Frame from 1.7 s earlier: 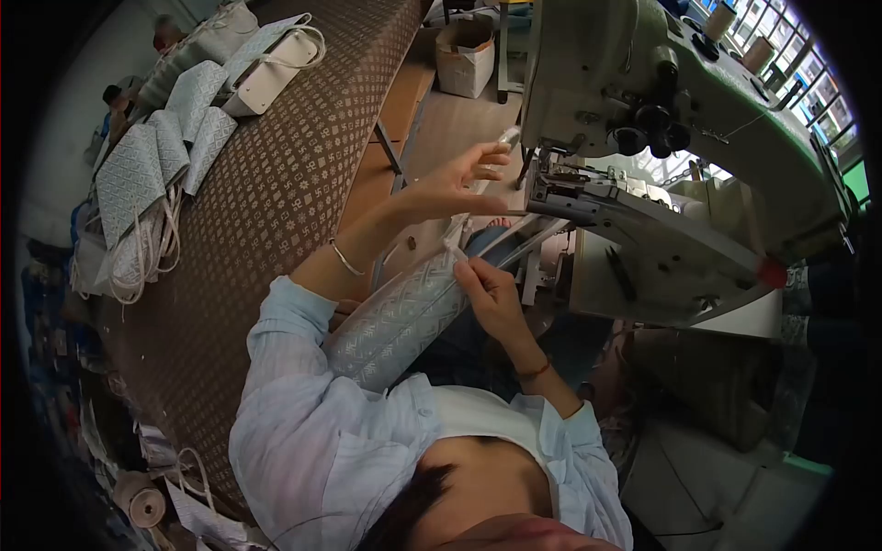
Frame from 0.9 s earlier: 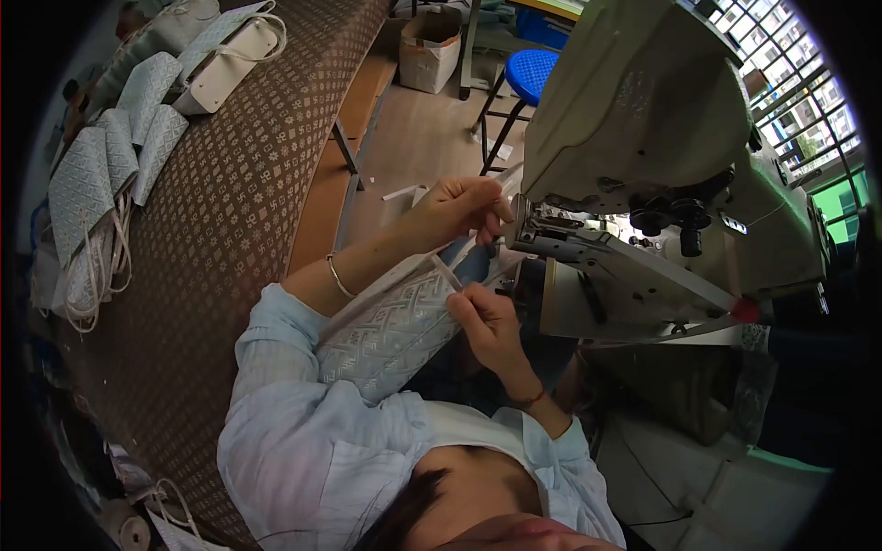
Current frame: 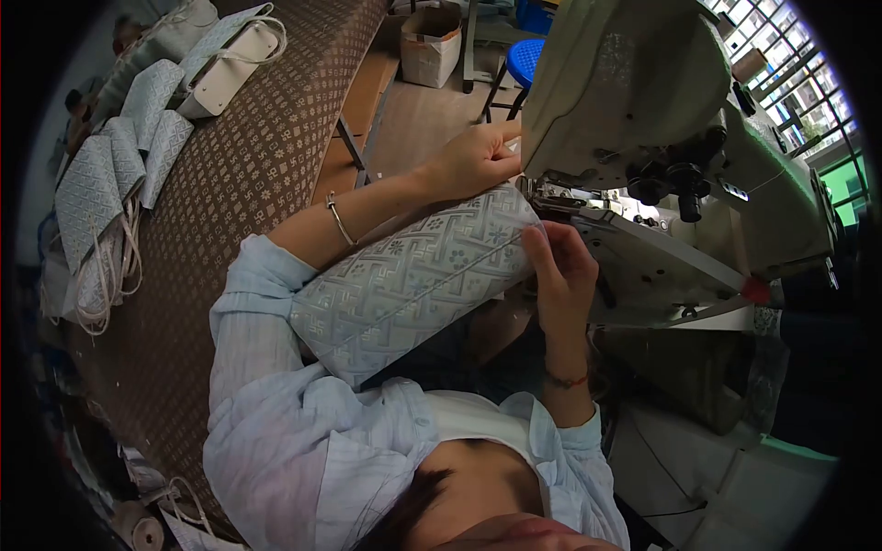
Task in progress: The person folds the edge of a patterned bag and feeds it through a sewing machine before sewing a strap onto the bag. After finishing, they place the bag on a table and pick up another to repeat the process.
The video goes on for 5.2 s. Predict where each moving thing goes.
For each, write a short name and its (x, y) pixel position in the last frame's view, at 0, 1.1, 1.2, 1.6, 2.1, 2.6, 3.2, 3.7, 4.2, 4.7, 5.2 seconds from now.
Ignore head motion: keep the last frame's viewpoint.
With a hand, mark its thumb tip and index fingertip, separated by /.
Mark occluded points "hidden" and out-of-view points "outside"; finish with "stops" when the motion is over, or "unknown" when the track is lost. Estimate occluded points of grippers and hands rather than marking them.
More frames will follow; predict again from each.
patterned silver handbag: (413, 282) (408, 216) (404, 231) (404, 241) (406, 203) (408, 189) (418, 192) (421, 194) (465, 227) (441, 233) (414, 220)
black thread snips: (606, 291) (606, 291) (606, 291) (606, 291) (606, 291) (606, 291) (606, 291) (609, 297) (612, 302) (615, 308) (605, 296)
left hand: (524, 163)/(538, 144) (524, 170)/(541, 163) (522, 175)/(539, 169) (532, 174)/(542, 165) (528, 151)/(541, 141) (539, 134)/(548, 122) (537, 132)/(544, 120) (524, 131)/(530, 120) (467, 197)/(468, 177) (533, 346)/(553, 342) (326, 320)/(315, 289)
right hand: (528, 232)/(529, 225) (525, 232)/(514, 226) (519, 243)/(522, 221) (527, 236)/(529, 211) (531, 233)/(521, 228) (530, 224)/(516, 220) (516, 238)/(505, 244) (534, 225)/(517, 218) (598, 301)/(601, 293) (602, 300)/(612, 293) (511, 237)/(493, 237)

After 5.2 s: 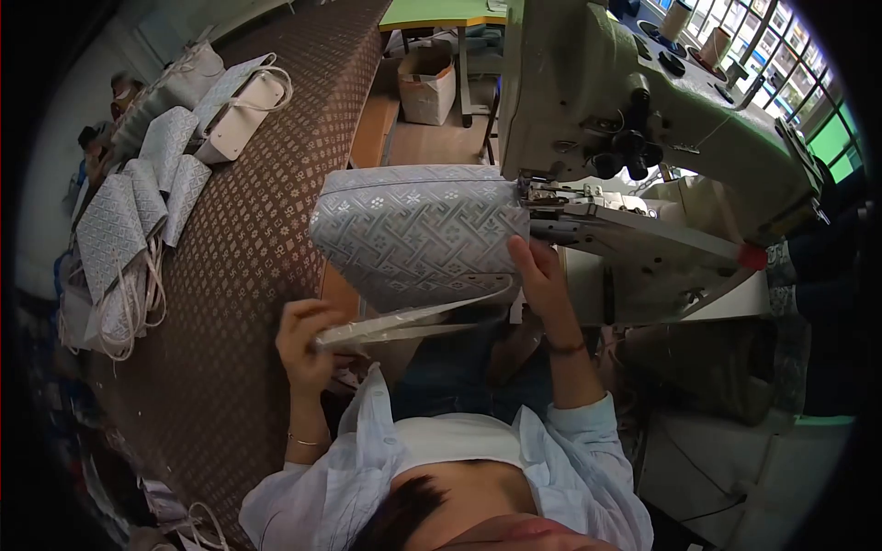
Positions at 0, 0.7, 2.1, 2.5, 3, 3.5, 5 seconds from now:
patterned silver handbag: (418, 234) (417, 266) (425, 226) (429, 204) (427, 228) (451, 249) (428, 258)
left hand: (344, 330)/(333, 301) (309, 263)/(324, 246) (311, 154)/(350, 152) (318, 145)/(374, 154) (281, 195)/(334, 180) (439, 265)/(497, 233) (457, 221)/(495, 195)
right hand: (507, 242)/(492, 246) (522, 234)/(505, 227) (526, 233)/(514, 232) (525, 240)/(514, 234) (518, 226)/(498, 250) (524, 226)/(522, 227) (528, 224)/(507, 227)

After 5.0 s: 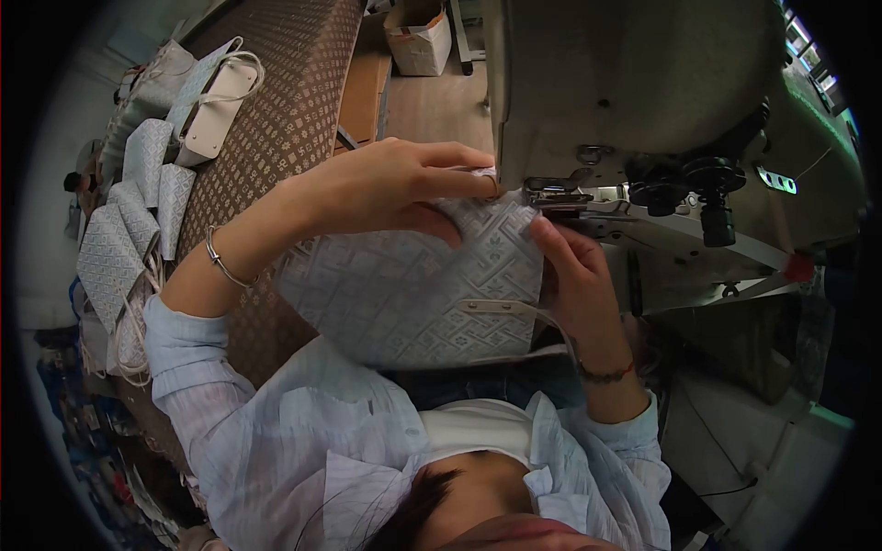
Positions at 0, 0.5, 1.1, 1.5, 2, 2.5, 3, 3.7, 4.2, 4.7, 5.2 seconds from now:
patterned silver handbag: (413, 282) (407, 260) (404, 286) (408, 282) (413, 288) (412, 273) (408, 244) (405, 216) (401, 213) (413, 237) (446, 239)
left hand: (446, 232)/(492, 193) (513, 385)/(493, 332) (307, 335)/(300, 311) (307, 322)/(330, 278) (304, 310)/(324, 271) (249, 274)/(268, 240) (247, 225)/(272, 206) (251, 161)/(293, 151) (248, 170)/(327, 161) (300, 239)/(271, 117) (440, 247)/(497, 238)
right hand: (538, 228)/(513, 228) (540, 230)/(513, 218) (536, 228)/(508, 219) (535, 234)/(506, 234) (532, 240)/(509, 245) (534, 249)/(516, 239) (536, 252)/(516, 235) (540, 255)/(519, 231) (516, 289)/(512, 278) (535, 227)/(500, 225) (541, 254)/(543, 227)

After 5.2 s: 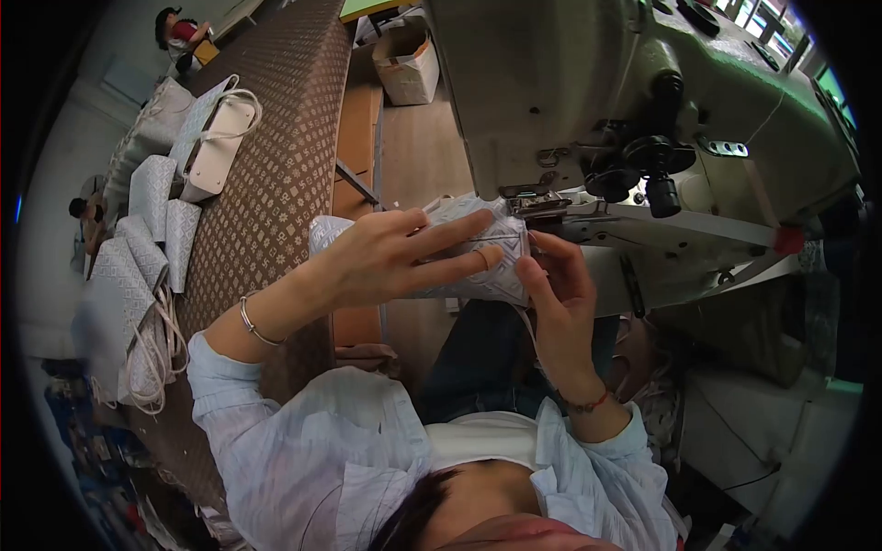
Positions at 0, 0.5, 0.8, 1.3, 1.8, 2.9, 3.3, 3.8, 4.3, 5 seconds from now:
patterned silver handbag: (441, 255) (440, 237) (417, 258) (408, 258) (410, 258) (410, 274) (415, 266) (422, 273) (424, 288) (386, 279)
black thread snips: (633, 285) (633, 285) (633, 285) (633, 285) (633, 285) (633, 285) (633, 285) (633, 285) (629, 279) (526, 286)
left hand: (436, 263)/(487, 250) (441, 246)/(501, 245) (448, 234)/(501, 228) (447, 224)/(490, 223) (445, 228)/(484, 225) (451, 237)/(497, 232) (448, 233)/(492, 232) (450, 260)/(468, 201) (505, 271)/(475, 211) (489, 297)/(477, 228)
right hand: (529, 261)/(530, 236) (529, 252)/(532, 231) (534, 241)/(534, 229) (853, 269)/(854, 245) (834, 257)/(825, 217) unknown

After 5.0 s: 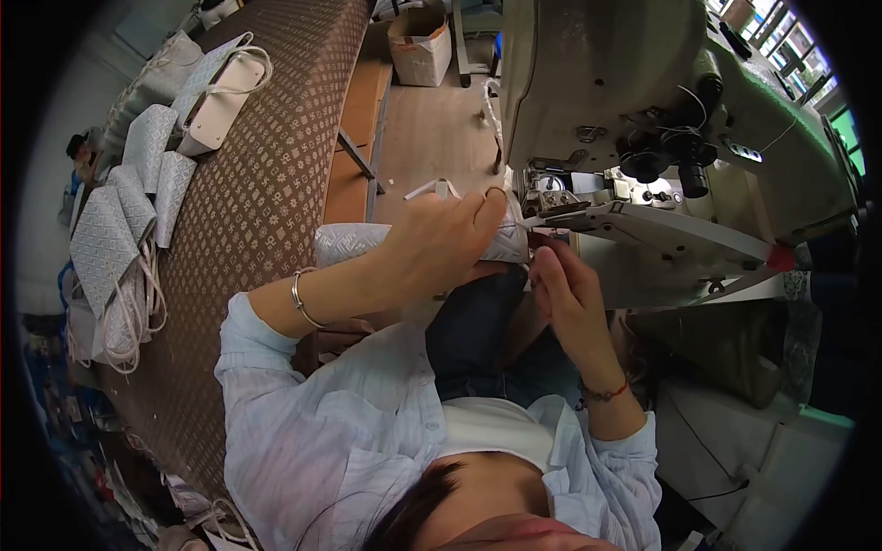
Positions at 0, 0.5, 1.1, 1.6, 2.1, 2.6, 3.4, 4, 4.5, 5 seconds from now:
patterned silver handbag: (393, 241) (393, 241) (396, 237) (396, 289) (349, 340) (177, 538) hidden hidden hidden hidden
black thread snips: (532, 264) (531, 266) (529, 254) (518, 250) (431, 248) (429, 268) (581, 243) (582, 250) (606, 281) (683, 255)
metal swing-out binding guide: (561, 204) (561, 204) (561, 204) (561, 204) hidden hidden (547, 215) (557, 220) (582, 261) (601, 260)
left hand: (494, 272)/(492, 201) (495, 269)/(492, 202) (489, 270)/(493, 204) (408, 316)/(383, 263) (366, 312)/(330, 273) outside (533, 237)/(517, 213) (532, 238)/(520, 214) (551, 282)/(545, 237) (552, 265)/(537, 239)
right hand: (544, 252)/(526, 261) (542, 245)/(526, 261) (535, 244)/(517, 249) (515, 255)/(495, 223) (448, 255)/(432, 236) (422, 261)/(404, 241) (568, 239)/(569, 198) (564, 247)/(568, 200) (587, 282)/(584, 247) (664, 235)/(664, 216)

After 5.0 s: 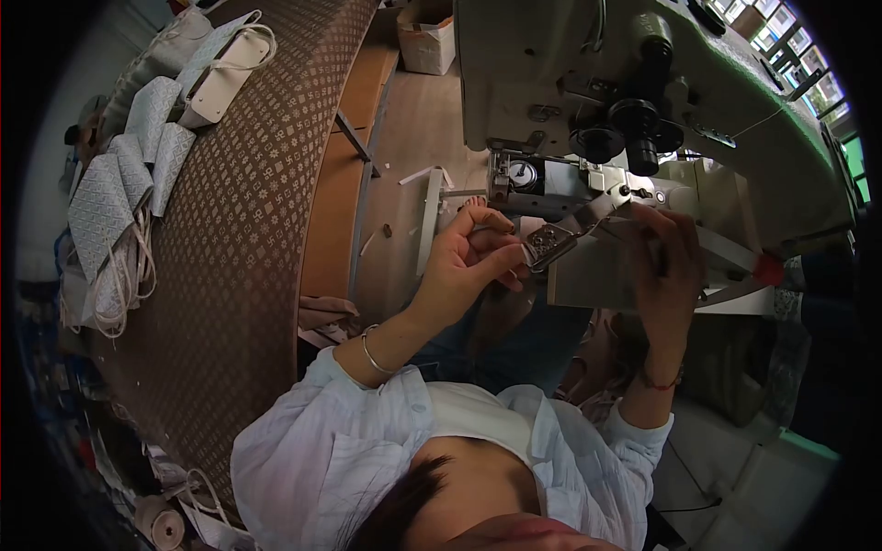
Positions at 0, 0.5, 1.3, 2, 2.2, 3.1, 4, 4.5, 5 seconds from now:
patterned silver handbag: (99, 211) (99, 211) (99, 211) (99, 211) (99, 211) (124, 233) (179, 192) (235, 189) (340, 335)
black thread snips: (656, 253) (660, 220) (557, 199) (549, 258) (569, 239) hidden (580, 240) (583, 277) (583, 277)
metal swing-out binding guide: (550, 244) (552, 246) (527, 172) (541, 174) stops
left hand: (516, 252)/(504, 225) (524, 264)/(516, 229) (448, 255)/(449, 209) (245, 357)/(207, 276) (254, 204)/(234, 185) (171, 257)/(170, 260) (150, 269)/(146, 259) (123, 258)/(123, 241) (272, 193)/(281, 161)
right hand: (637, 231)/(637, 211) (639, 199)/(637, 191) (541, 193)/(556, 166) (546, 251)/(559, 237) (573, 241)/(586, 228) (572, 237)/(580, 231) (585, 248)/(586, 237) (452, 287)/(430, 266) (429, 396)/(427, 389)

